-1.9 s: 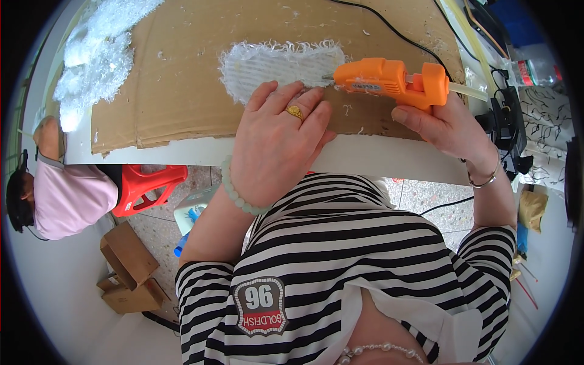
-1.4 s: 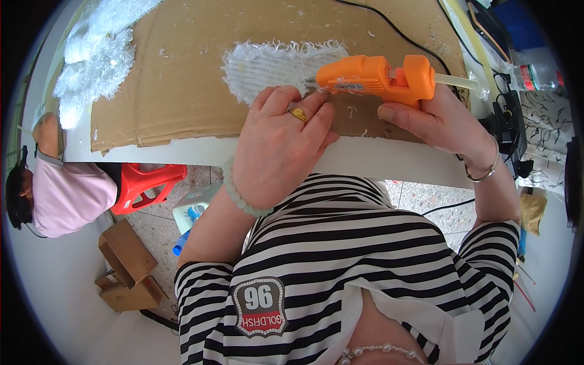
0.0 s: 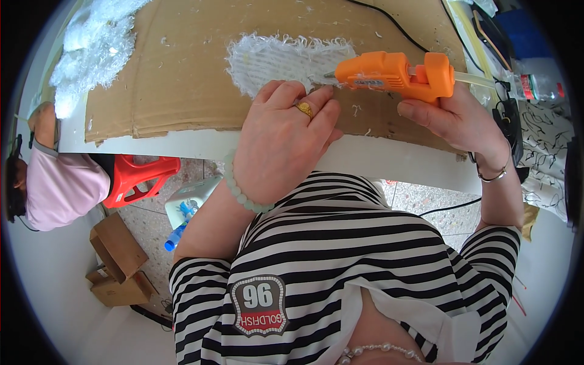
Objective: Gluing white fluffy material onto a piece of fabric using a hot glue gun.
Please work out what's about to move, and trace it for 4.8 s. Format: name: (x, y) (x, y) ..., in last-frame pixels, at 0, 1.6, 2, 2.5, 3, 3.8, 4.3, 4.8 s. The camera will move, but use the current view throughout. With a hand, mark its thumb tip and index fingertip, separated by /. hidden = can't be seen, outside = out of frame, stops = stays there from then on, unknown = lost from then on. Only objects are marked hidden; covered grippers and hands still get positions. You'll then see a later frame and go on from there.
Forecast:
orange hot glue gun: (398, 75) (414, 74) (424, 67) (429, 43) (454, 45) (321, 47) (317, 50) (321, 55)
left hand: (331, 134)/(334, 103) (332, 133)/(335, 103) (329, 134)/(331, 107) (314, 109)/(323, 91) (285, 15)/(287, 6) (291, 149)/(277, 115) (290, 149)/(280, 118) (230, 95)/(234, 81)
right hand: (401, 109)/(398, 89) (418, 107)/(415, 88) (425, 97)/(424, 84) (430, 55)/(402, 69) (453, 54)/(423, 55) (310, 79)/(317, 81) (308, 78)/(326, 84) (319, 84)/(332, 88)

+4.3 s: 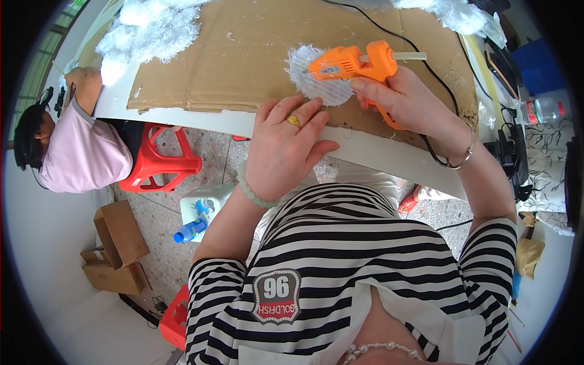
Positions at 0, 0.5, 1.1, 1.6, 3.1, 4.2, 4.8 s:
orange hot glue gun: (360, 66) (362, 71) (373, 83) (377, 85) (404, 99) (414, 104) (416, 99)
left hand: (328, 145)/(324, 116) (286, 90)/(293, 78) (286, 90)/(293, 79) (285, 91)/(294, 80) (286, 94)/(294, 81) (290, 99)/(297, 85) (288, 98)/(295, 86)
right hand: (352, 85)/(363, 95) (359, 92)/(367, 98) (370, 104)/(380, 110) (374, 105)/(383, 111) (402, 125)/(400, 113) (413, 129)/(413, 120) (412, 123)/(413, 118)

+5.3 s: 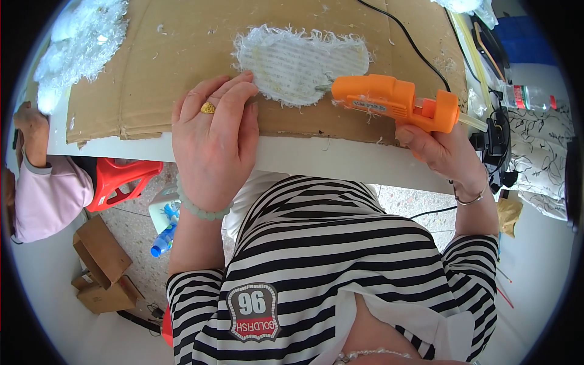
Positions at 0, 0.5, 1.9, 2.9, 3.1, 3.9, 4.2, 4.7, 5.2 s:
orange hot glue gun: (400, 99) (393, 104) (405, 92) (436, 28) (424, 26) (418, 34) stops
white frayed wing-shaped fabric piece: (298, 63) (298, 63) (298, 63) (298, 63) (298, 63) (298, 63) (302, 60) (314, 60) (306, 60)
right hand: (396, 141)/(394, 112) (393, 143)/(396, 129) (401, 129)/(406, 104) (440, 28)/(397, 33) (428, 27)/(388, 34) (415, 37)/(377, 47) (415, 37)/(376, 49) stops

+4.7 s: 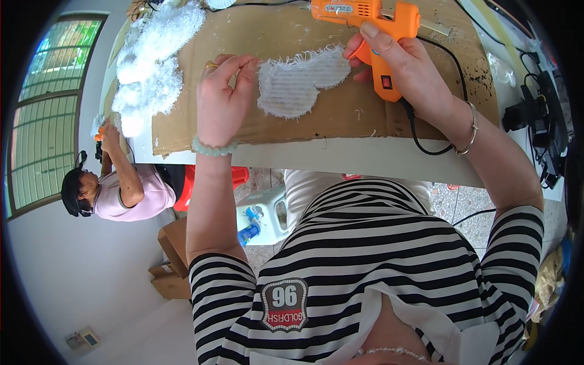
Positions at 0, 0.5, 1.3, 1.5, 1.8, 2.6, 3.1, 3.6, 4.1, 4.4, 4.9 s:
orange hot glue gun: (374, 18) (372, 21) (371, 30) (372, 31) (375, 30) (373, 30) (372, 29) (373, 28) (372, 25) (369, 24) (367, 24)
white frayed wing-shaped fabric piece: (299, 79) (301, 80) (301, 80) (301, 80) (302, 78) (305, 69) (301, 64) (304, 62) (293, 58) stops
left hand: (256, 72)/(259, 64) (232, 78)/(228, 72) (249, 80)/(248, 77) (254, 116)/(258, 103) (270, 114)/(276, 105) (280, 105)/(281, 90) (283, 91)/(287, 83) (296, 99)/(300, 89) (281, 84)/(280, 82) (275, 77)/(270, 63) (278, 71)/(277, 66)
right hand: (366, 25)/(348, 49) (363, 25)/(346, 49) (357, 25)/(343, 32) (356, 24)/(344, 33) (356, 23)/(345, 34) (356, 23)/(346, 36) (353, 24)/(344, 34) (354, 23)/(345, 35) (354, 26)/(342, 34) (355, 29)/(343, 37) (358, 32)/(345, 43)

